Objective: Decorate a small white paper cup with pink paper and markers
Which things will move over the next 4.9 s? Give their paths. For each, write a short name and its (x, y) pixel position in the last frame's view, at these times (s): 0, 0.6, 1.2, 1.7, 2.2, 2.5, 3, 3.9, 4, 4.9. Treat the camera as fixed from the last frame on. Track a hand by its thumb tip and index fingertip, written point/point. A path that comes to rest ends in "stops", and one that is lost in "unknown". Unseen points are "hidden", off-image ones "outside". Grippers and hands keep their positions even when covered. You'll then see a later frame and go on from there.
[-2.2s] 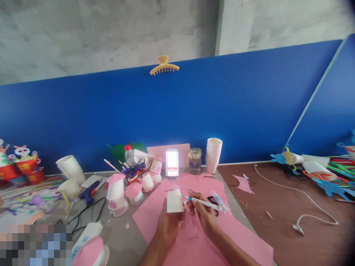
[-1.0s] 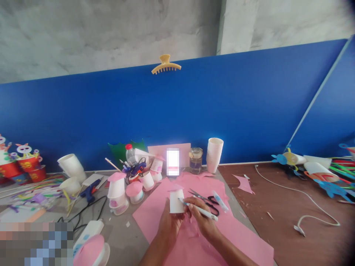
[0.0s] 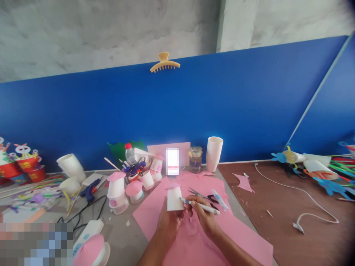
white marker with blue band: (201, 206) (203, 204) (202, 207) (202, 208) (203, 206) (202, 212) (200, 220) (203, 216) (201, 216) (203, 202)
left hand: (169, 194)/(180, 199) (170, 195)/(178, 197) (169, 195)/(181, 198) (170, 194)/(181, 198) (170, 194)/(179, 196) (170, 194)/(179, 196) (169, 195)/(179, 201) (168, 194)/(179, 199) (169, 194)/(180, 199) (169, 196)/(172, 189)
right hand: (191, 201)/(186, 202) (194, 198)/(188, 198) (191, 201)/(186, 200) (191, 201)/(186, 200) (193, 199)/(189, 191) (189, 205)/(188, 203) (188, 209)/(185, 211) (192, 202)/(189, 193) (190, 203)/(187, 197) (199, 195)/(197, 186)

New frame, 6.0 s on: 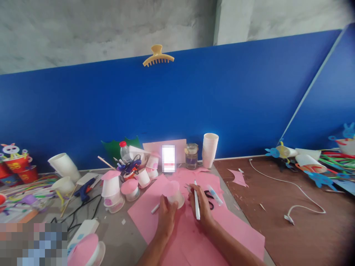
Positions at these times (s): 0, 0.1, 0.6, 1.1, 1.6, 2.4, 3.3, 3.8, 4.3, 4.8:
small white paper cup with pink paper top: (175, 194) (174, 194) (176, 193) (177, 195) (182, 184) stops
white marker with blue band: (196, 202) (196, 202) (194, 206) (192, 210) (190, 214) (191, 225) (190, 219) (191, 218) (192, 219) (192, 225)
left hand: (175, 200)/(172, 194) (176, 199)/(172, 194) (175, 200)/(173, 194) (172, 199)/(169, 193) (172, 199)/(171, 196) (168, 196)/(172, 202) (175, 203)/(174, 200) (175, 204)/(175, 202) (181, 213)/(176, 190) (169, 200)/(183, 198)

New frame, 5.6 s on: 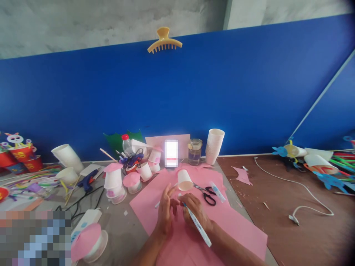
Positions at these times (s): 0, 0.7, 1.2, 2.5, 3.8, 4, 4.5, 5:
white marker with blue band: (196, 223) (193, 193) (186, 197) hidden hidden hidden hidden hidden
white marker with purple band: (159, 203) (159, 203) (184, 194) (197, 195) (200, 190) (197, 191) (202, 187) (190, 189)
white and light blue glue tube: (218, 192) (223, 195) (235, 185) stops
left hand: (167, 194)/(170, 185) (168, 200)/(171, 190) (171, 201)/(179, 195) (186, 206)/(188, 209) (182, 203)/(185, 213) (184, 200)/(189, 211) (187, 197)/(190, 209) (188, 201)/(191, 206)
right hand: (185, 205)/(176, 200) (205, 186)/(197, 173) (193, 196)/(191, 186) (188, 195)/(186, 202) (188, 189)/(184, 197) (186, 189)/(184, 198) (188, 185)/(183, 192) (186, 188)/(182, 194)

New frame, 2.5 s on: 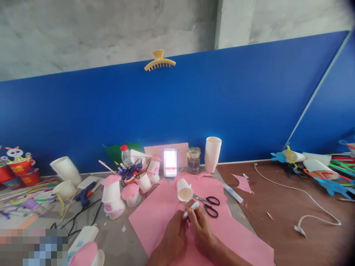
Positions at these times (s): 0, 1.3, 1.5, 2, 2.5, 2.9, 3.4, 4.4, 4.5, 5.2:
small white paper cup with pink paper top: (184, 190) (184, 190) (184, 190) (184, 190) (184, 190) (184, 190) (184, 190) (179, 196) (178, 198) (174, 199)
white marker with purple band: (191, 210) (189, 206) (187, 207) (191, 203) (182, 205) (189, 204) (222, 184) (198, 226) (196, 228) (189, 233)
left hand: (186, 219)/(189, 223) (182, 216)/(186, 228) (184, 214)/(190, 226) (187, 209)/(190, 223) (188, 214)/(192, 219) (186, 214)/(186, 227) (174, 205)/(176, 204) (169, 201)/(178, 204) (168, 202)/(178, 205) (176, 205)/(177, 206)
right hand: (188, 208)/(186, 215) (187, 200)/(184, 210) (186, 201)/(184, 210) (187, 197)/(183, 204) (186, 200)/(181, 206) (191, 194)/(187, 201) (205, 181)/(201, 180) (193, 202)/(188, 202) (192, 205)/(187, 204) (186, 218)/(182, 206)

